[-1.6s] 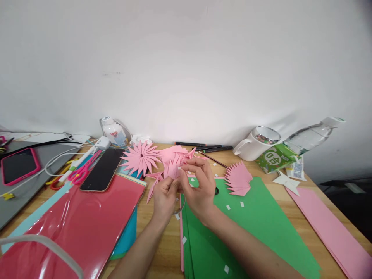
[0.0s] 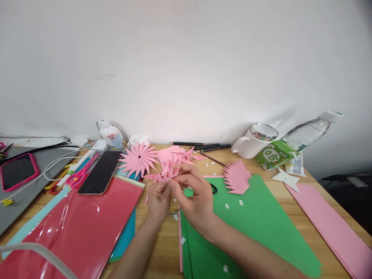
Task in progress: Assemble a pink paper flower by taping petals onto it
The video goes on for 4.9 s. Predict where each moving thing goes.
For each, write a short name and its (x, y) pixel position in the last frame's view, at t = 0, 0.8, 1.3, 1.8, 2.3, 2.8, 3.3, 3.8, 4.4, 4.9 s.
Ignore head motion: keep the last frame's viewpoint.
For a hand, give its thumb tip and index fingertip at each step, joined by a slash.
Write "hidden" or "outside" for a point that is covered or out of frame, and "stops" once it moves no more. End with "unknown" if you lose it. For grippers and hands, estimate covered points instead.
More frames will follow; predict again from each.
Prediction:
pink paper petal cluster: (169, 172) (167, 173) (167, 172) (174, 172) (179, 174) (180, 174) (176, 172) stops
left hand: (175, 180)/(172, 198) (177, 180)/(182, 193) (178, 178)/(170, 199) (184, 179)/(184, 193) (187, 184)/(189, 194) (190, 184)/(189, 195) (186, 181)/(183, 194) (186, 180)/(179, 194) (185, 182)/(178, 196) (186, 183)/(179, 198)
right hand: (174, 181)/(172, 188) (174, 181)/(174, 183) (175, 179)/(170, 181) (183, 178)/(178, 183) (186, 177)/(185, 183) (188, 172)/(183, 180) (183, 173)/(181, 177) (180, 175)/(178, 179) (182, 172)/(179, 174) (184, 171)/(178, 173)

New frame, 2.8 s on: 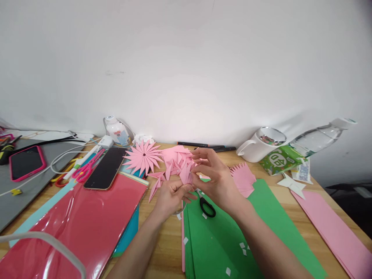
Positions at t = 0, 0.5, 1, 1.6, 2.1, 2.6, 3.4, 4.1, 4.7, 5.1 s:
pink paper petal cluster: (187, 173) (182, 171) (182, 170) (182, 171) (181, 172) (183, 172) (180, 170) (179, 170) (179, 170) (181, 168)
left hand: (196, 184)/(194, 194) (193, 181)/(188, 193) (192, 179)/(185, 193) (192, 181)/(183, 195) (192, 182)/(184, 197) (192, 183)/(184, 197) (191, 180)/(186, 193) (191, 180)/(186, 194) (190, 178)/(182, 193) (188, 179)/(186, 192)
right hand: (195, 172)/(190, 179) (190, 172)/(187, 176) (186, 174)/(185, 178) (189, 171)/(186, 173) (191, 171)/(185, 172) (190, 170)/(188, 173) (185, 176)/(180, 180) (183, 176)/(180, 181) (186, 174)/(180, 179) (181, 176)/(183, 176)

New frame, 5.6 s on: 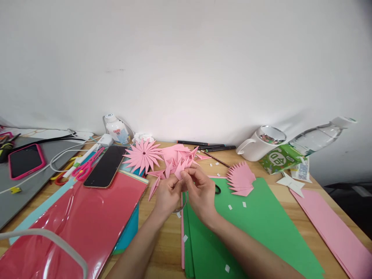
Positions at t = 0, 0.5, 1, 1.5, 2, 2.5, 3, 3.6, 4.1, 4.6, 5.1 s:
pink paper petal cluster: (181, 167) (182, 168) (181, 168) (180, 169) (180, 169) (180, 171) (179, 171) (179, 172) (181, 173) (191, 175) (191, 174)
left hand: (186, 178)/(182, 192) (186, 178)/(187, 189) (191, 181)/(191, 190) (189, 182)/(193, 192) (189, 187)/(194, 203) (188, 188)/(192, 203) (189, 190)/(192, 205) (189, 189)/(193, 203) (184, 190)/(186, 209) (187, 190)/(186, 207) (188, 188)/(186, 206)
right hand: (184, 172)/(180, 178) (183, 174)/(181, 179) (187, 172)/(192, 166) (186, 173)/(194, 170) (185, 175)/(190, 175) (184, 178)/(189, 177) (183, 179)/(189, 177) (184, 180)/(189, 179) (189, 177)/(186, 165) (193, 175)/(193, 165) (193, 173)/(192, 162)

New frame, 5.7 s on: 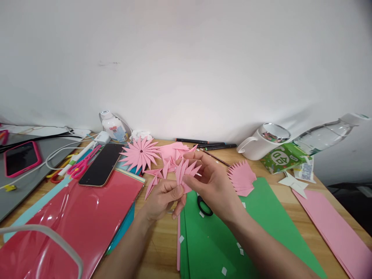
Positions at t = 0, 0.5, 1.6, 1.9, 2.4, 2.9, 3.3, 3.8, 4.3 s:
left hand: (182, 188)/(181, 207) (183, 188)/(183, 207) (191, 180)/(189, 193) (190, 180)/(173, 170) (182, 176)/(178, 169) (183, 177)/(183, 168) (181, 177)/(181, 166) (180, 177)/(176, 163) (181, 177)/(177, 164)
right hand: (186, 177)/(184, 159) (189, 179)/(182, 159) (184, 172)/(183, 159) (184, 169)/(186, 156) (184, 168)/(184, 155) (189, 165)/(194, 155) (187, 165)/(193, 161) (185, 168)/(182, 174) (185, 169)/(183, 177)

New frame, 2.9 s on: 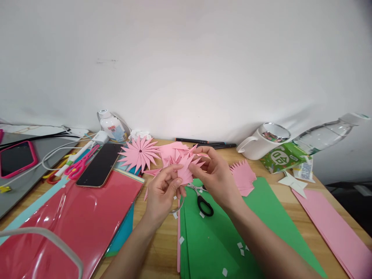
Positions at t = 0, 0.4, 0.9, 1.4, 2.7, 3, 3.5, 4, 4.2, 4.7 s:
left hand: (183, 178)/(183, 168) (181, 177)/(181, 167) (180, 177)/(176, 163) (181, 178)/(177, 164) (185, 179)/(180, 164) stops
right hand: (189, 165)/(194, 155) (188, 166)/(194, 162) (185, 169)/(183, 174) (185, 169)/(183, 177) (187, 172)/(182, 178) stops

